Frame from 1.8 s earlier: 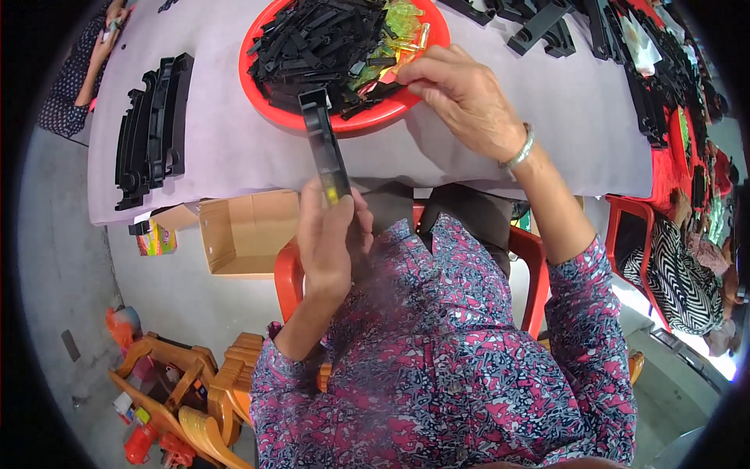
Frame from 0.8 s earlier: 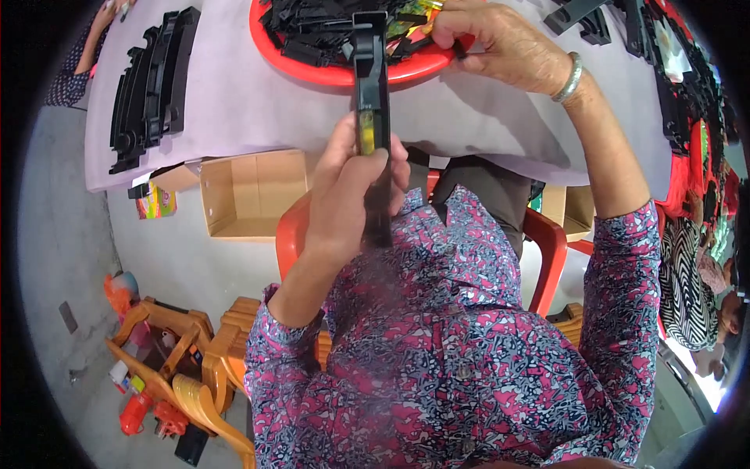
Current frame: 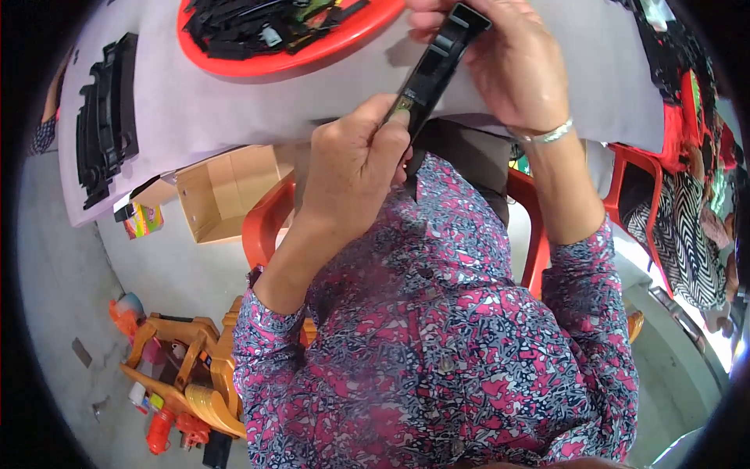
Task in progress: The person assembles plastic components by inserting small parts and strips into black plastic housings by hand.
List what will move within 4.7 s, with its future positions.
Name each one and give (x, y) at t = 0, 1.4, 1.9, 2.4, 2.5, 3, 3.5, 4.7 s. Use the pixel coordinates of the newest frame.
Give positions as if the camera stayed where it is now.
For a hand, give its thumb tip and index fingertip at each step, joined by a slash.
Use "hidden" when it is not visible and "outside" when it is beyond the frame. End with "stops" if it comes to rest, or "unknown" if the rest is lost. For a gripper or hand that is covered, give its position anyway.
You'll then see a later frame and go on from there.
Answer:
long black plastic housing with yellow vial: (407, 108) (461, 115) (458, 123) (447, 132) (449, 132) (446, 131) (442, 121) (402, 96)
left hand: (398, 111)/(411, 126) (450, 115)/(456, 124) (441, 118)/(449, 111) (419, 140)/(436, 115) (421, 138)/(437, 117) (420, 134)/(434, 116) (432, 125)/(438, 104) (388, 118)/(402, 89)
right hand: outside (538, 20)/(521, 26) (549, 12)/(528, 17) (535, 19)/(516, 23) (537, 18)/(518, 23) (529, 17)/(511, 21) (517, 17)/(500, 24) (524, 47)/(509, 41)

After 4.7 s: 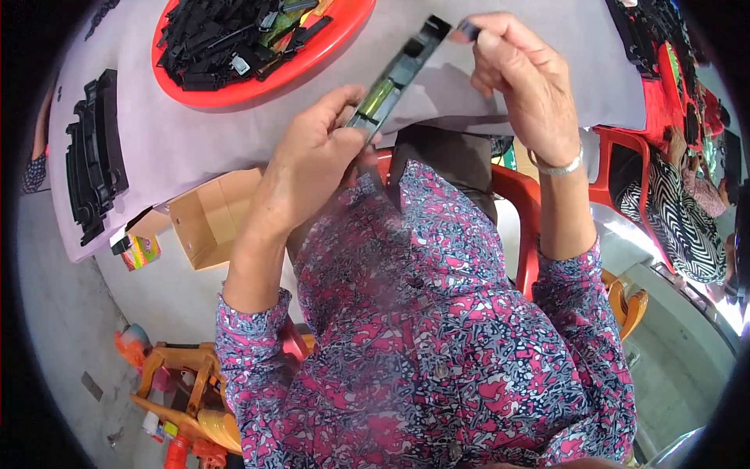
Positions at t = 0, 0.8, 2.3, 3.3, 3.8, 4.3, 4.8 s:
long black plastic housing with yellow vial: (373, 108) (388, 110) (386, 121) (384, 127) stops
small black plastic cover strip: (468, 29) (405, 128) (415, 105) (398, 117) (394, 112) stops
left hand: (360, 131)/(373, 101) (394, 124)/(380, 100) (375, 137)/(384, 111) (374, 139)/(383, 122) (372, 137)/(381, 122) (376, 132)/(384, 124) (368, 136)/(380, 130)
right hand: (485, 43)/(470, 40) (416, 131)/(405, 134) (448, 89)/(441, 93) (420, 94)/(418, 105) (422, 91)/(417, 94) (420, 88)/(415, 94) (414, 89)/(408, 94)

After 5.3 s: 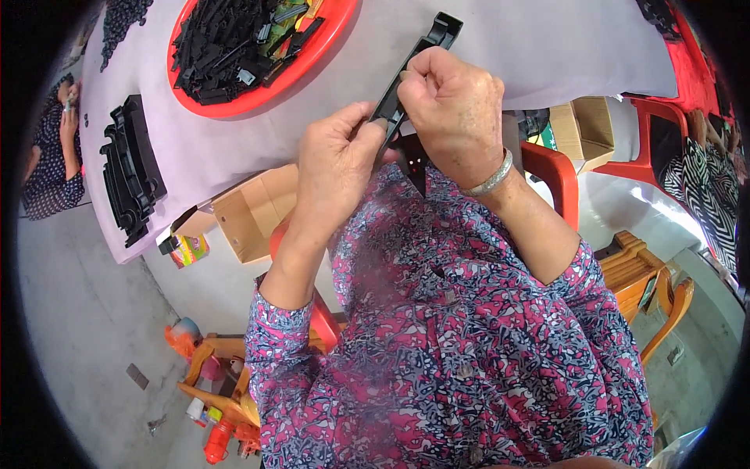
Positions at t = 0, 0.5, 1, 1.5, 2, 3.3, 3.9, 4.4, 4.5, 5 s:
long black plastic housing with yellow vial: (389, 115) (390, 114) (396, 114) (398, 116) (399, 113) (418, 100) (424, 102) stops
small black plastic cover strip: (395, 101) (396, 100) (402, 101) (404, 103) (404, 101) (420, 90) (425, 92) (425, 94) (426, 94) (434, 95)
left hand: (378, 124)/(391, 119) (382, 120)/(397, 116) (383, 126)/(383, 112) (386, 126)/(387, 114) (390, 128)/(390, 113) (417, 98)/(419, 117) (419, 95)/(413, 120) (417, 96)/(413, 122) (415, 97)/(411, 123) (421, 100)/(412, 122)
right hand: (415, 74)/(414, 78) (419, 75)/(416, 85) (421, 78)/(423, 85) (422, 77)/(420, 81) (425, 76)/(419, 78) (438, 75)/(430, 83) (449, 70)/(454, 96) (449, 82)/(445, 94) (452, 87)/(445, 91) (463, 62)/(455, 52)

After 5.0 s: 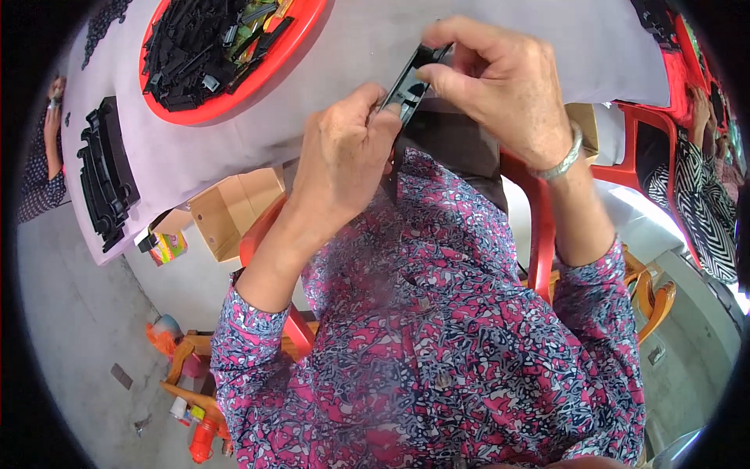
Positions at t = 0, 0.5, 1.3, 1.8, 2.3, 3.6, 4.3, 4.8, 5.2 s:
left hand: (392, 105)/(382, 127) (395, 102)/(392, 120) (392, 109)/(380, 130) (399, 102)/(386, 123) (398, 101)/(384, 120) (398, 99)/(389, 117) (392, 99)/(386, 119) (390, 98)/(383, 120) (398, 99)/(393, 112)
right hand: (438, 64)/(432, 52) (416, 85)/(424, 73) (431, 73)/(419, 71) (422, 74)/(415, 67) (419, 76)/(419, 71) (410, 83)/(409, 80) stops

